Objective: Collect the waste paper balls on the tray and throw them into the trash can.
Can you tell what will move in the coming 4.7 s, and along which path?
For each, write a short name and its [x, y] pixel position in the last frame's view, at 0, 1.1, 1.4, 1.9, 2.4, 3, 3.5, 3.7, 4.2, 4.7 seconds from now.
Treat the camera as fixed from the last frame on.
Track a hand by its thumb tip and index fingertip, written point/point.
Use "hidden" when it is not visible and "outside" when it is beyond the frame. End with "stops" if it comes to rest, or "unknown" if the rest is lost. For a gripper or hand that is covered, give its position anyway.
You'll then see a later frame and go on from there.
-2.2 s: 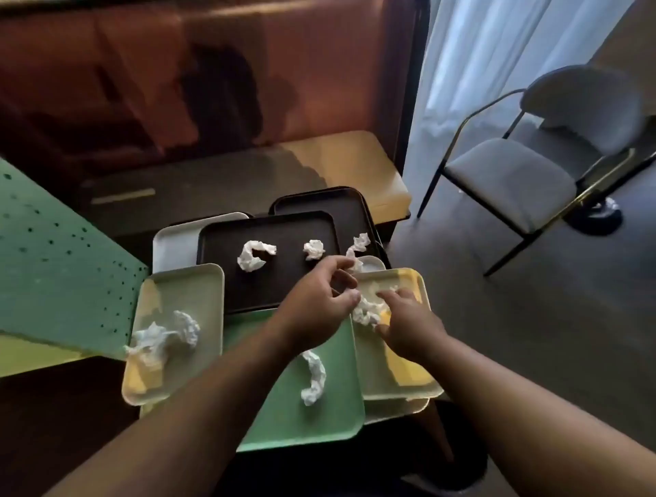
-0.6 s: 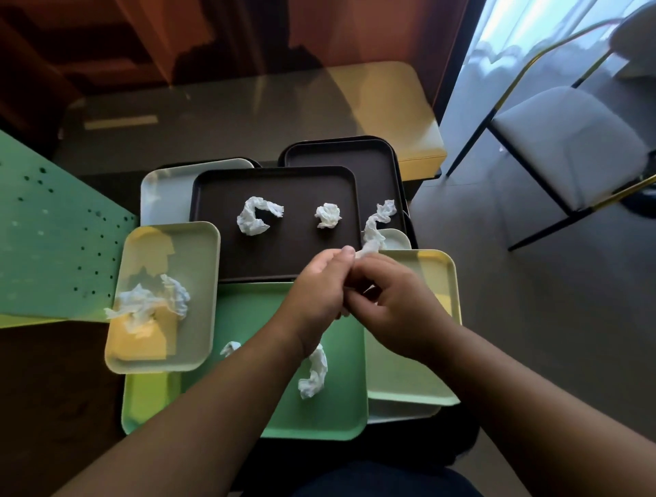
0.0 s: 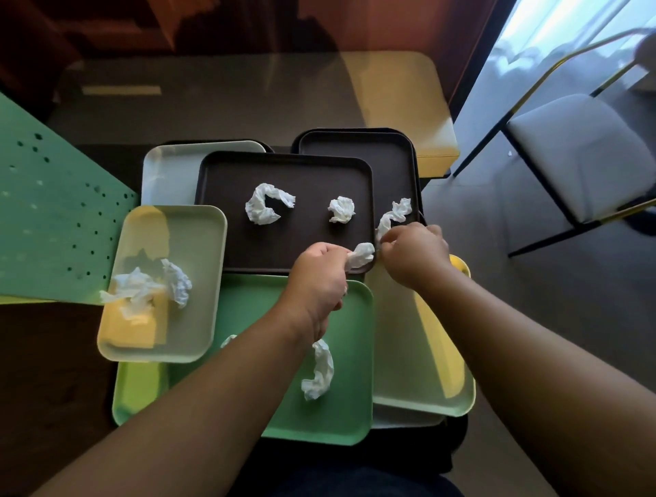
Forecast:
twisted white tissue: [392, 219] [263, 290] [240, 318] hidden hidden hidden hidden hidden hidden hidden
small white paper ball: [341, 209] [305, 222] [232, 277] hidden hidden hidden hidden hidden hidden hidden
long twisted white tissue: [321, 370] [321, 370] [321, 370] [228, 323] [122, 346] [132, 385] [103, 402] [103, 400] [94, 403] hidden
small crumpled white tissue: [229, 340] [229, 340] [229, 340] [229, 340] [227, 354] [145, 317] hidden hidden hidden hidden
oblong white tissue wad: [176, 282] [176, 282] [176, 282] [176, 282] [176, 282] [176, 282] [140, 316] [103, 331] [91, 335] hidden
large crumpled white tissue: [133, 290] [133, 290] [133, 290] [133, 290] [133, 290] [133, 290] [133, 290] [135, 295] [143, 268] [187, 242]
left hand: [340, 258]/[351, 259] [270, 239]/[266, 250] [263, 281]/[247, 273] [213, 304]/[214, 297] [117, 312]/[132, 309] [141, 327]/[145, 308] [108, 324]/[121, 308] [107, 329]/[114, 324] [92, 328]/[115, 326] [171, 238]/[176, 238]
right hand: [390, 239]/[383, 241] [301, 229]/[302, 214] [268, 293]/[270, 257] [247, 294]/[244, 288] [212, 367]/[216, 319] [156, 315]/[134, 293] [129, 313]/[127, 305] [143, 320]/[114, 305] [125, 294]/[135, 292] [263, 218]/[269, 187]

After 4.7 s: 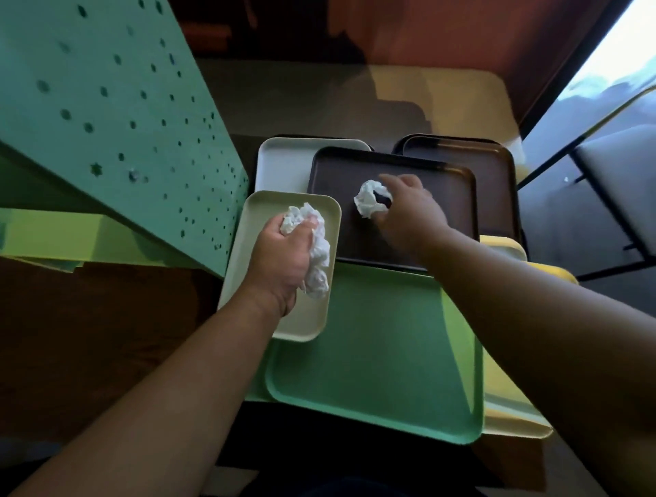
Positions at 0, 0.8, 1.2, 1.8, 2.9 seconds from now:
C-shaped white tissue: [371, 198] [488, 302] outside outside hidden
left hand: [311, 220]/[314, 220] [507, 255]/[500, 269] outside outside outside
right hand: [376, 212]/[380, 184] [491, 312]/[502, 277] outside outside outside

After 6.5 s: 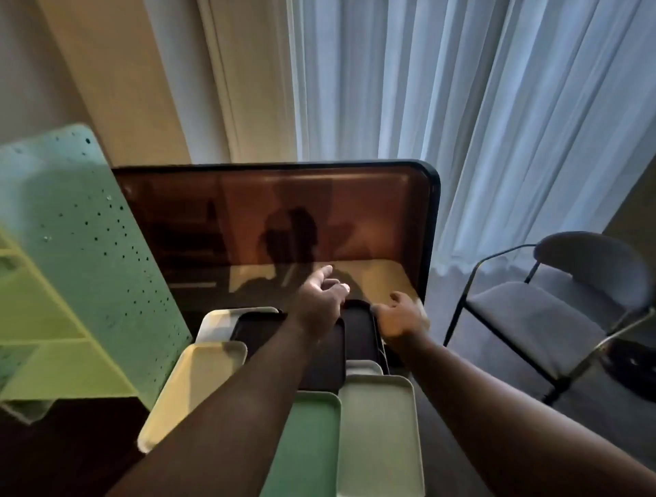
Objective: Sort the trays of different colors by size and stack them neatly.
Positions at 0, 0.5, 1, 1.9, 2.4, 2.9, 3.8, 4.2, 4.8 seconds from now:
small pale olive tray: [379, 439] [377, 442] [385, 369] [194, 396] [193, 404] [219, 418] [263, 440] [255, 446] [257, 449]
small pale olive tray: [193, 395] [193, 395] [193, 395] [203, 398] [208, 400] [231, 423] [268, 446] [261, 453] hidden
large green tray: [292, 451] [292, 451] [292, 451] [292, 451] [292, 451] [292, 451] [292, 451] [292, 451] [271, 469]

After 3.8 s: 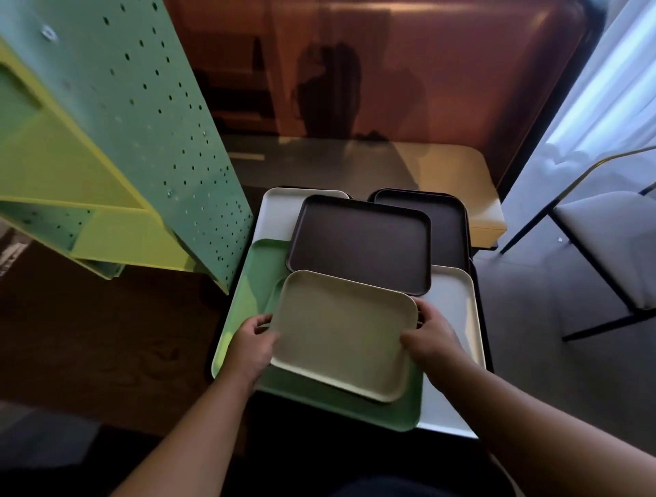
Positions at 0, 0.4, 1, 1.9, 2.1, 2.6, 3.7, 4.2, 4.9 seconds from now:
small pale olive tray: [343, 334] [332, 336] [333, 337] [358, 229] [357, 234] [362, 233] [427, 339] stops
large green tray: [340, 354] [340, 354] [345, 355] [366, 247] [364, 251] [369, 251] [416, 346] [419, 343] [420, 348]
left hand: [277, 332]/[275, 316] [268, 320]/[271, 329] [275, 332]/[264, 308] [308, 229]/[295, 212] [306, 232]/[297, 216] [308, 234]/[304, 230] [394, 321]/[364, 307] [396, 328]/[356, 285] [395, 329]/[361, 288]
right hand: [408, 342]/[397, 303] [394, 330]/[402, 293] [395, 338]/[428, 327] [413, 239]/[421, 227] [412, 239]/[418, 233] [410, 238]/[440, 236] [471, 357]/[478, 351] [464, 369]/[480, 371] [471, 347]/[475, 343]

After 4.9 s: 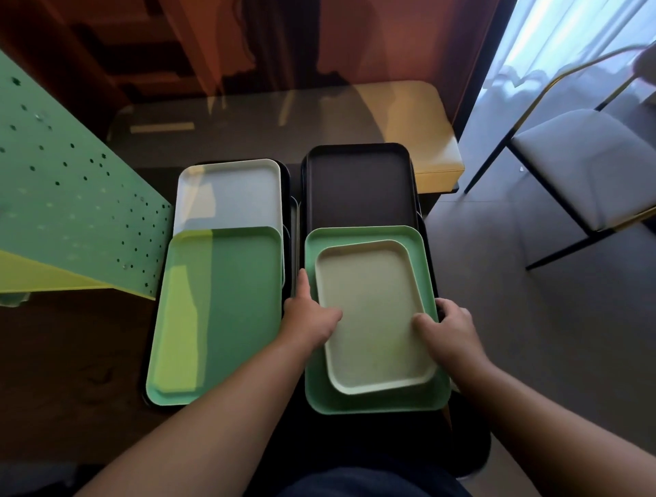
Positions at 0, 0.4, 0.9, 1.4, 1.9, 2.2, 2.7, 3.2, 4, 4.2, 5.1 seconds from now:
small pale olive tray: [374, 317] [374, 318] [373, 305] [386, 282] [385, 285] [374, 248] [358, 201] [360, 202] [363, 209] [368, 225] [378, 265]
small pale olive tray: hidden hidden hidden hidden hidden hidden hidden hidden [363, 209] [368, 221] [378, 262]
large green tray: [373, 320] [375, 323] [374, 313] [383, 288] [382, 290] [373, 254] [356, 207] [358, 208] [361, 198] [370, 205] [380, 240]
dark brown tray: hidden hidden hidden hidden hidden hidden hidden hidden hidden [369, 126] [379, 174]
large white tray: hidden hidden [390, 211] [385, 287] [383, 287] [371, 247] [354, 202] [356, 202] [365, 140] [369, 112] [378, 174]
dark brown tray: [361, 192] [361, 192] [361, 192] [361, 192] [361, 192] [361, 192] hidden hidden hidden [369, 113] [379, 162]
left hand: [338, 310]/[300, 270] [341, 303]/[305, 292] [337, 293]/[304, 285] [341, 274]/[318, 277] [345, 281]/[311, 274] [340, 229]/[297, 230] [323, 200]/[305, 201] [326, 211]/[299, 192] [337, 211]/[315, 200] [331, 229]/[324, 194] [330, 259]/[330, 221]
right hand: [418, 316]/[426, 307] [419, 314]/[428, 302] [422, 302]/[424, 287] [432, 280]/[429, 266] [432, 281]/[432, 266] [427, 251]/[428, 236] [397, 201]/[404, 192] [394, 199]/[409, 190] [408, 203]/[422, 172] [422, 222]/[438, 183] [429, 257]/[421, 232]

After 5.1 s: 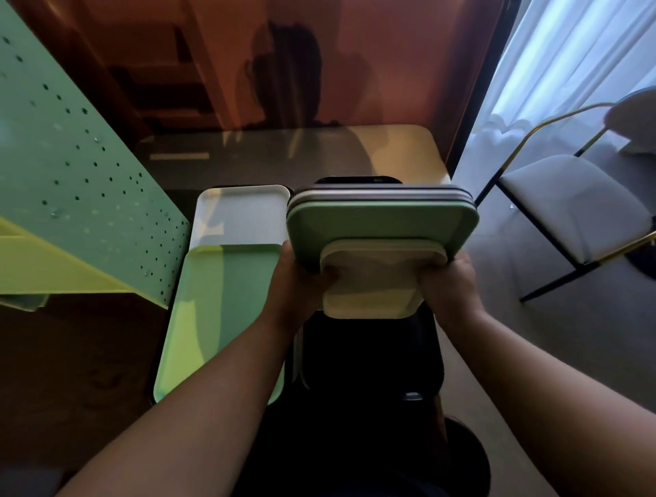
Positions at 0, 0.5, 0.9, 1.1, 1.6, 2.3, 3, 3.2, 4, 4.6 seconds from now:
small pale olive tray: [377, 277] [267, 315] [219, 340] [219, 336] [226, 329] [229, 329] [251, 270] [251, 252] [241, 254] [278, 195]
small pale olive tray: [377, 274] hidden hidden hidden hidden hidden hidden hidden hidden [277, 200]
large green tray: [379, 254] [263, 307] [218, 332] [219, 327] [224, 320] [228, 321] [243, 260] [244, 244] [236, 246] [270, 198]
large green tray: [222, 320] [222, 320] [234, 322] [239, 324] [254, 327] [254, 329] hidden hidden hidden [294, 219]
large white tray: [241, 219] [241, 219] [241, 219] [241, 219] [241, 219] [241, 219] [241, 219] [241, 219] [261, 220] [283, 222]
left hand: [335, 269]/[336, 235] [228, 278]/[207, 282] [183, 321]/[171, 326] [181, 312]/[171, 315] [184, 324]/[170, 312] [184, 320]/[163, 304] [208, 254]/[179, 239] [211, 238]/[178, 228] [205, 247]/[183, 245] [201, 180]/[212, 190]
right hand: [423, 272]/[416, 249] [310, 267]/[313, 285] [250, 299]/[260, 306] [254, 298]/[260, 298] [257, 303]/[259, 297] [261, 301]/[280, 297] [289, 259]/[294, 253] [284, 239]/[292, 235] [271, 234]/[285, 225] [318, 176]/[315, 186]

